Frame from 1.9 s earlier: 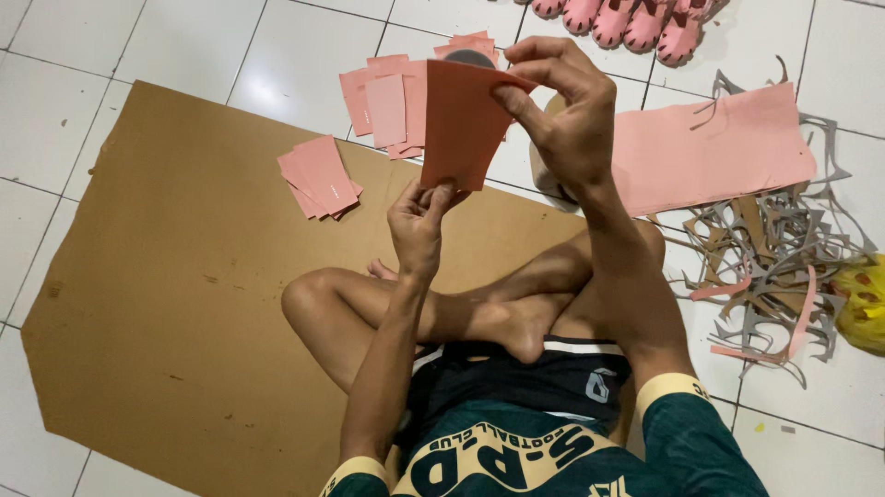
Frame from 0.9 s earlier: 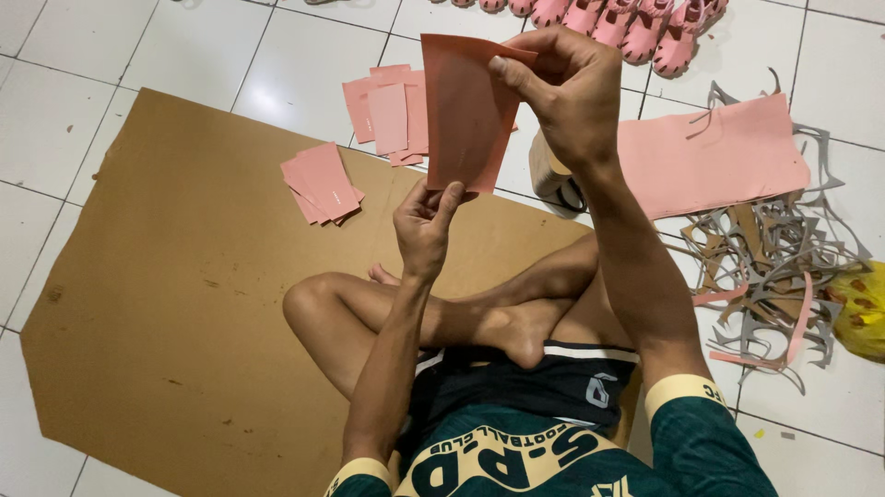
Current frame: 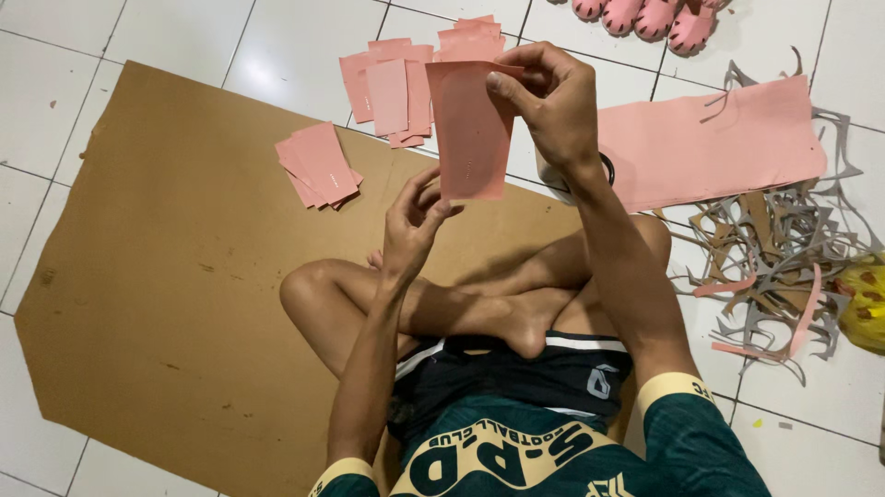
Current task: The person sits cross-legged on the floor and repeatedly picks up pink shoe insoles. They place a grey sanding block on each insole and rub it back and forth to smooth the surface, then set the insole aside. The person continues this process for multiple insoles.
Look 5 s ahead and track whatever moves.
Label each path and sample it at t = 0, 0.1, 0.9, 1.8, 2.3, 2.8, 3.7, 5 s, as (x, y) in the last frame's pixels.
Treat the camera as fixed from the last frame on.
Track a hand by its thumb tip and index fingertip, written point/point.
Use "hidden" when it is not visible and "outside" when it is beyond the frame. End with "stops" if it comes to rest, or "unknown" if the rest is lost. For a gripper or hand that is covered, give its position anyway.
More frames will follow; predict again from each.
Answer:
pink sheet with grey insole backing: (472, 130) (470, 129) (456, 191) (447, 191) (447, 190) (467, 191) (467, 182) (454, 191)
left hand: (453, 204)/(446, 170) (457, 201)/(451, 178) (448, 241)/(446, 199) (456, 251)/(432, 204) (455, 249)/(429, 203) (455, 239)/(448, 210) (464, 275)/(459, 224) (468, 287)/(454, 230)
right hand: (492, 77)/(498, 68) (488, 78)/(494, 70) (484, 178)/(496, 158) (474, 197)/(503, 163) (478, 198)/(493, 162) (466, 233)/(472, 210) (441, 211)/(452, 167) (440, 206)/(448, 165)

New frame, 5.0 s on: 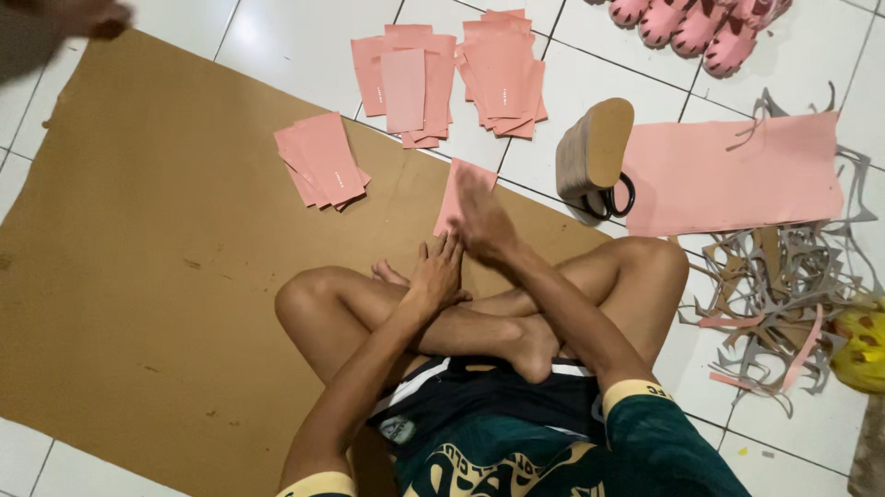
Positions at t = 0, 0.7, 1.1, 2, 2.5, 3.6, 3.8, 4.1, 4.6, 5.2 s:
pink sheet with grey insole backing: (463, 200) (464, 202) (467, 227) (466, 247) (466, 245) (468, 215) (475, 224) (455, 232) (442, 189) (437, 192)
left hand: (468, 300)/(459, 239) (471, 277)/(458, 227) (451, 228)/(441, 216) (448, 228)/(441, 219) (414, 215)/(425, 218) (465, 286)/(450, 239) (464, 259)/(453, 232) (445, 225)/(433, 208) (430, 235)/(416, 194) (441, 240)/(426, 198)
right hand: (448, 218)/(460, 174) (475, 175)/(484, 166) (480, 206)/(482, 190) (467, 222)/(475, 204) (475, 215)/(482, 198) (491, 197)/(508, 175) (485, 203)/(495, 188) (470, 194)/(470, 178) (420, 237)/(431, 195) (468, 193)/(486, 164)

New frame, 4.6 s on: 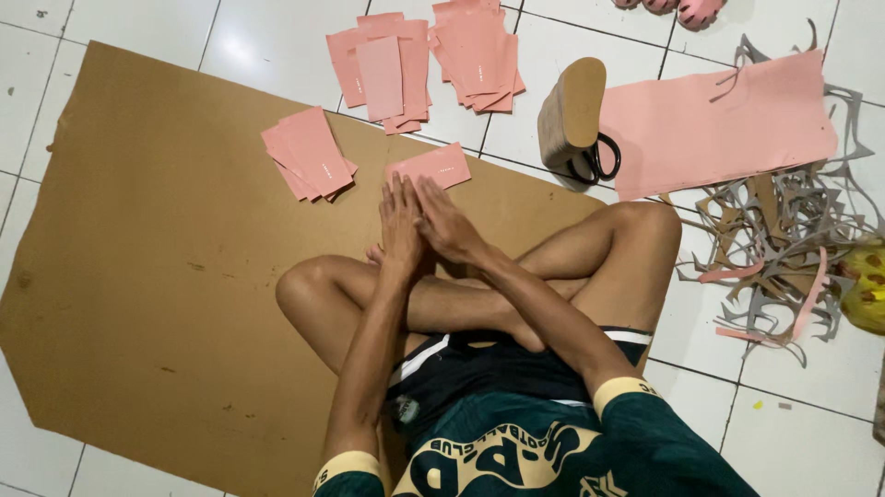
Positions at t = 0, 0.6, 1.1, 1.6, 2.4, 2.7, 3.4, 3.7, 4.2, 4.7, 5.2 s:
pink sheet with grey insole backing: (430, 170) (427, 172) (447, 196) (462, 164) (488, 153) (510, 157) (473, 206) (472, 198) (476, 217) (471, 217) (433, 191)
left hand: (424, 217)/(406, 178) (437, 222)/(417, 182) (435, 213)/(424, 192) (453, 212)/(455, 206) (438, 205)/(457, 191) (452, 201)/(453, 176) (446, 197)/(392, 155) (439, 207)/(428, 198) (469, 215)/(461, 198) (464, 222)/(456, 207) (452, 209)/(450, 190)
right hand: (413, 217)/(420, 176) (457, 171)/(473, 142) (481, 194)/(489, 176) (495, 203)/(490, 196) (505, 201)/(502, 189) (508, 187)/(507, 173) (495, 175)/(489, 152) (520, 136)/(504, 118) (504, 149)/(491, 134) (503, 140)/(489, 148) (491, 201)/(485, 195)

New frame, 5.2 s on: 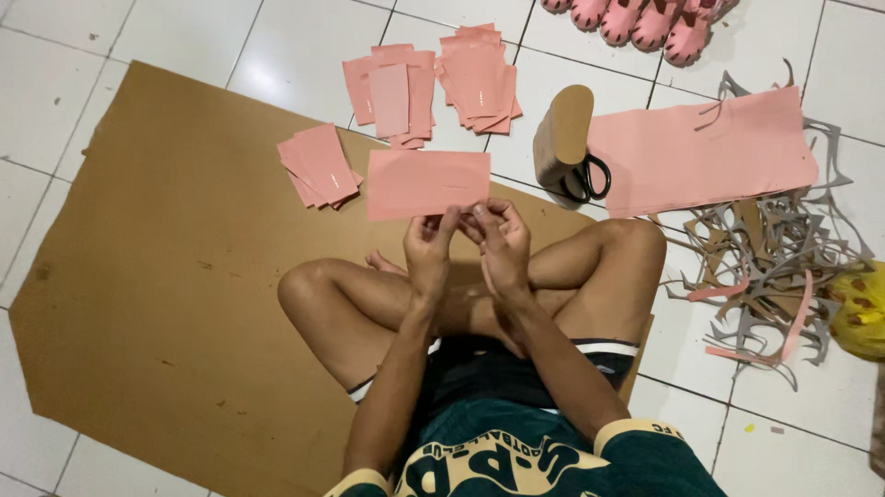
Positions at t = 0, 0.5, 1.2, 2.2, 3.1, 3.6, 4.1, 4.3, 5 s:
pink sheet with grey insole backing: (429, 185) (463, 159) (479, 155) (345, 160) (288, 174) stops
left hand: (448, 209)/(447, 195) (449, 207)/(457, 207) (446, 206)/(456, 201) (379, 197)/(362, 171) (469, 249)/(468, 233) (454, 247)/(460, 211) (487, 255)/(486, 229) (500, 261)/(502, 223) (498, 254)/(502, 217)
right hand: (484, 204)/(480, 200) (497, 191)/(487, 190) (512, 191)/(489, 193) (517, 213)/(497, 219) (484, 219)/(482, 221) (434, 296)/(423, 274) (484, 217)/(484, 210) (468, 244)/(467, 226) (465, 248)/(465, 241)

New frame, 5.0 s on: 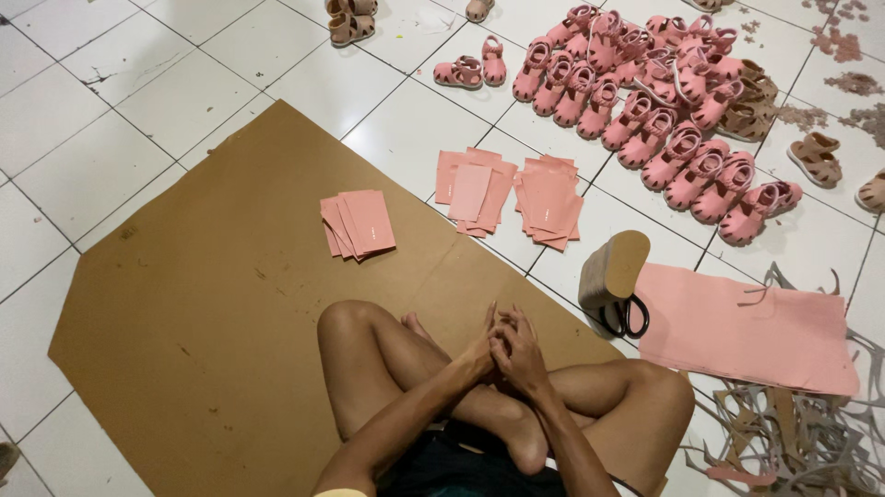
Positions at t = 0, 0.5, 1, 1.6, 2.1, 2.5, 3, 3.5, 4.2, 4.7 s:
left hand: (520, 355)/(534, 321) (521, 295)/(553, 246) (517, 334)/(552, 275) (511, 334)/(537, 280) (509, 338)/(535, 284) (523, 341)/(540, 283) (519, 331)/(528, 300) (477, 364)/(501, 315) (485, 388)/(500, 335) (486, 382)/(497, 332)
right hand: (492, 337)/(494, 332) (506, 317)/(535, 290) (501, 358)/(512, 341) (494, 358)/(508, 340) (493, 360)/(507, 340) (501, 361)/(524, 354) outside/(568, 425) (443, 371)/(476, 324) (436, 375)/(471, 330) (439, 370)/(479, 315)

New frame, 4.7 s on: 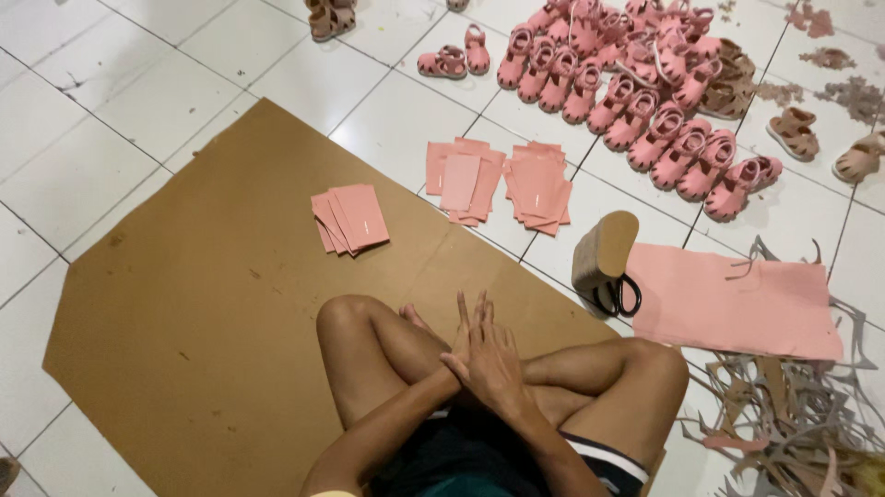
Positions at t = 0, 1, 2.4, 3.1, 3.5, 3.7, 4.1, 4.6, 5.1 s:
left hand: (488, 368)/(497, 319) (487, 366)/(491, 322) (480, 351)/(475, 318) (513, 318)/(519, 280) (528, 334)/(539, 278) (525, 336)/(534, 281) (532, 338)/(537, 289) (551, 351)/(557, 292) (553, 350)/(561, 296)
right hand: (443, 359)/(480, 302) (439, 362)/(474, 308) (440, 364)/(478, 304) (517, 319)/(529, 296) (507, 349)/(510, 324) (506, 349)/(508, 327) (506, 350)/(507, 332) (506, 360)/(512, 337) (508, 358)/(517, 333)

